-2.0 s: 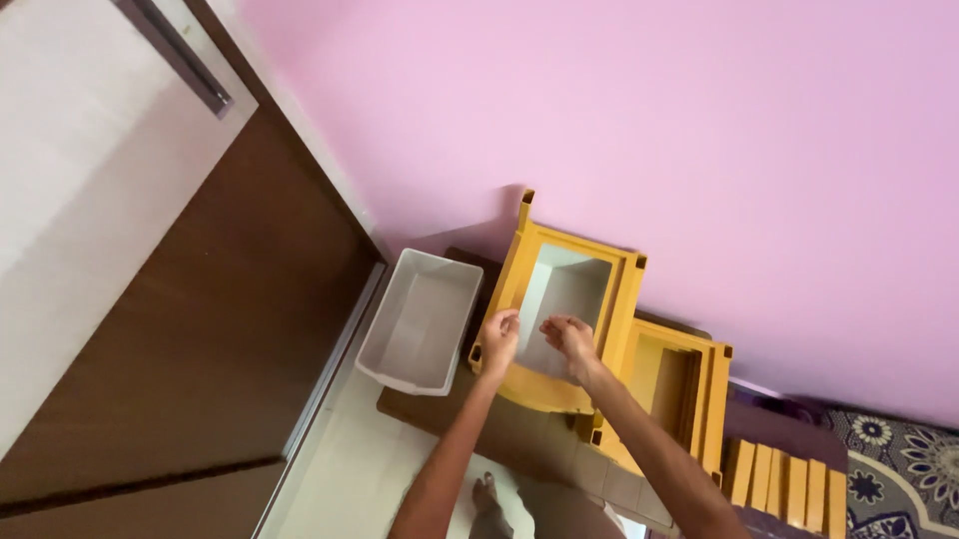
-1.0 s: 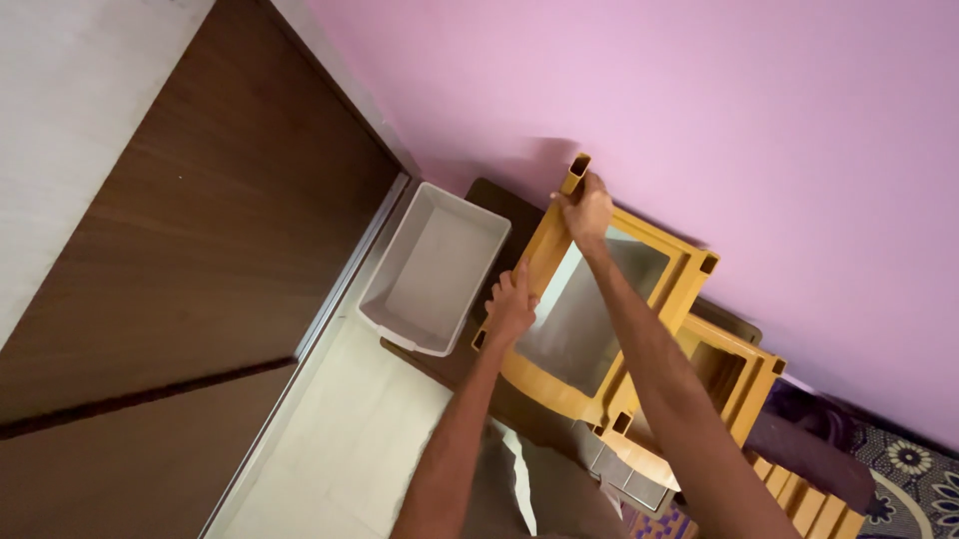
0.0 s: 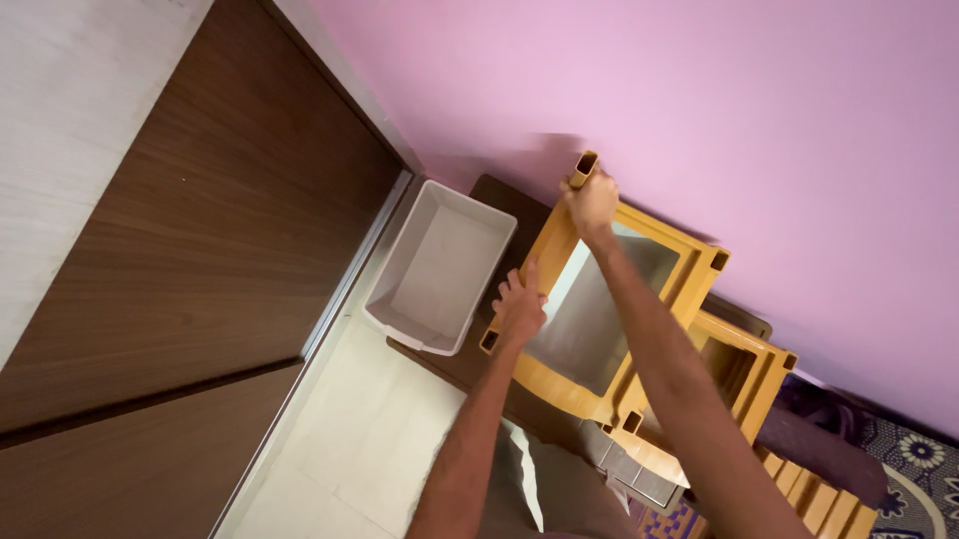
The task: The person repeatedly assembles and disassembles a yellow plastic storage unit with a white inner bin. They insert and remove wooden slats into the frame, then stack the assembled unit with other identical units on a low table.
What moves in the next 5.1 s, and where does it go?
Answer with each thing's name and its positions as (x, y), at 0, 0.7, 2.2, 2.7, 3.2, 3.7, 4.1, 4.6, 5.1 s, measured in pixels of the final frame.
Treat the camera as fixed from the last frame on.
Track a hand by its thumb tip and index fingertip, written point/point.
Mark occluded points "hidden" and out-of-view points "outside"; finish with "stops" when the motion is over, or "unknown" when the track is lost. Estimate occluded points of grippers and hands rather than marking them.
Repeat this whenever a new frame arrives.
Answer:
yellow hollow plastic post: (581, 174) (582, 176) (602, 398) (663, 489) (735, 528) (735, 509) (736, 502) (755, 526) (755, 526)
yellow rectangular plastic frame: (602, 310) (601, 307) (572, 300) stops
left hand: (544, 302)/(531, 257) (545, 305)/(532, 258) (586, 396)/(588, 381) (652, 477)/(650, 454) (704, 516)/(702, 494) (701, 501)/(698, 483) (701, 495)/(704, 482) (709, 517)/(707, 504) (625, 437)/(627, 427)
right hand: (564, 179)/(582, 171) (567, 179)/(582, 173) (577, 426)/(588, 418) (643, 509)/(645, 503) outside/(705, 538) (707, 515)/(705, 512) (702, 515)/(702, 513) (704, 530)/(702, 527) (662, 485)/(665, 482)

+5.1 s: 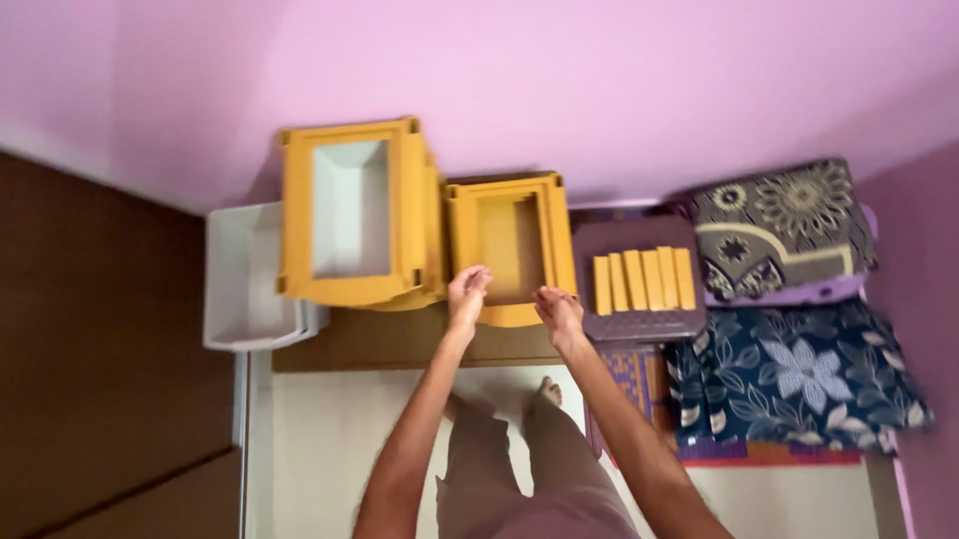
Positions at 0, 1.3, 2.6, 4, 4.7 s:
yellow rectangular plastic frame: (351, 211) (351, 211) (365, 227) (372, 225) (366, 217)
left hand: (485, 272)/(485, 265) (322, 319)/(318, 313) (335, 311)/(300, 291) (336, 312)/(325, 287) (337, 304)/(329, 283)
right hand: (544, 287)/(547, 284) (335, 301)/(343, 271) (348, 320)/(350, 284) (352, 307)/(353, 292) (429, 288)/(440, 256)

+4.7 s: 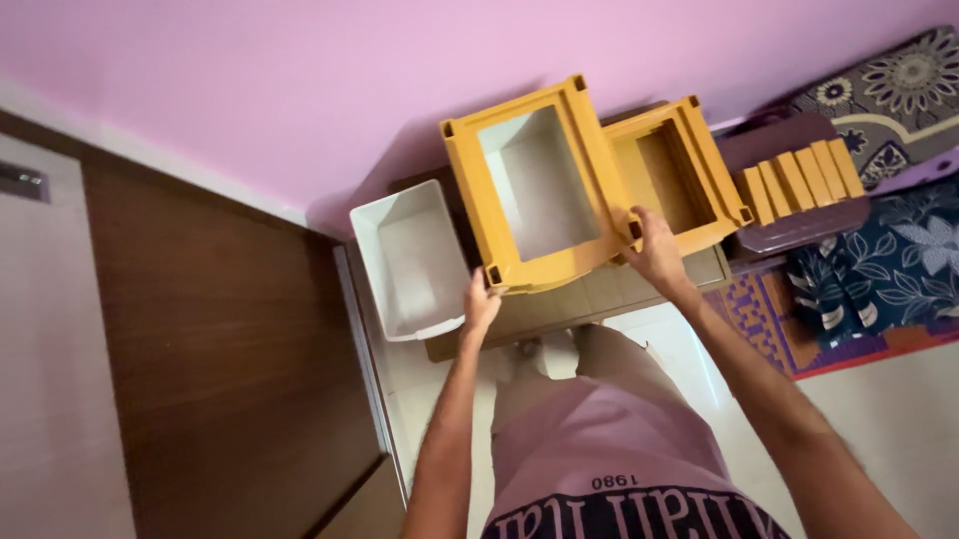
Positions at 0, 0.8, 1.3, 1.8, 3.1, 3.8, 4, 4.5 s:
yellow rectangular plastic frame: (539, 184) (524, 188) (529, 191) (531, 193) (540, 202) stops
left hand: (505, 284)/(491, 264) (540, 277)/(524, 237) (611, 255)/(627, 230) (612, 257)/(631, 226) (454, 213)/(446, 202) (447, 174)/(439, 146) (450, 170)/(447, 153) (450, 163)/(449, 154)
right hand: (619, 246)/(634, 208) (611, 263)/(607, 239) (607, 250)/(612, 241) (609, 245)/(610, 236) (479, 182)/(483, 154) (448, 180)/(453, 148) stops

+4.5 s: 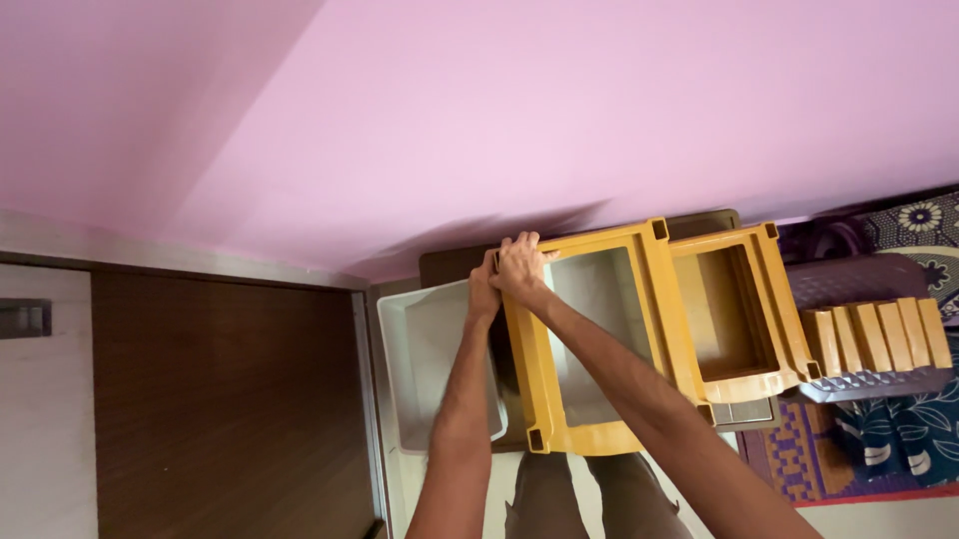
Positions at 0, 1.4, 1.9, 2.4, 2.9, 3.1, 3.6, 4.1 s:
yellow rectangular plastic frame: (598, 338) (600, 327) (593, 330) (586, 345) (557, 348) (560, 347) (565, 332) (583, 332)
left hand: (502, 264)/(502, 252) (507, 252)/(505, 236) (481, 263)/(484, 244) (626, 240)/(611, 221) (635, 252)/(619, 228) (636, 257)/(619, 224) (641, 224)/(630, 203) (603, 259)/(564, 223)
right hand: (494, 280)/(510, 247) (488, 247)/(499, 235) (547, 257)/(548, 234) (636, 260)/(642, 234) (615, 249)/(612, 233) (606, 244)/(605, 229) (641, 283)/(637, 282) (654, 336)/(647, 321)

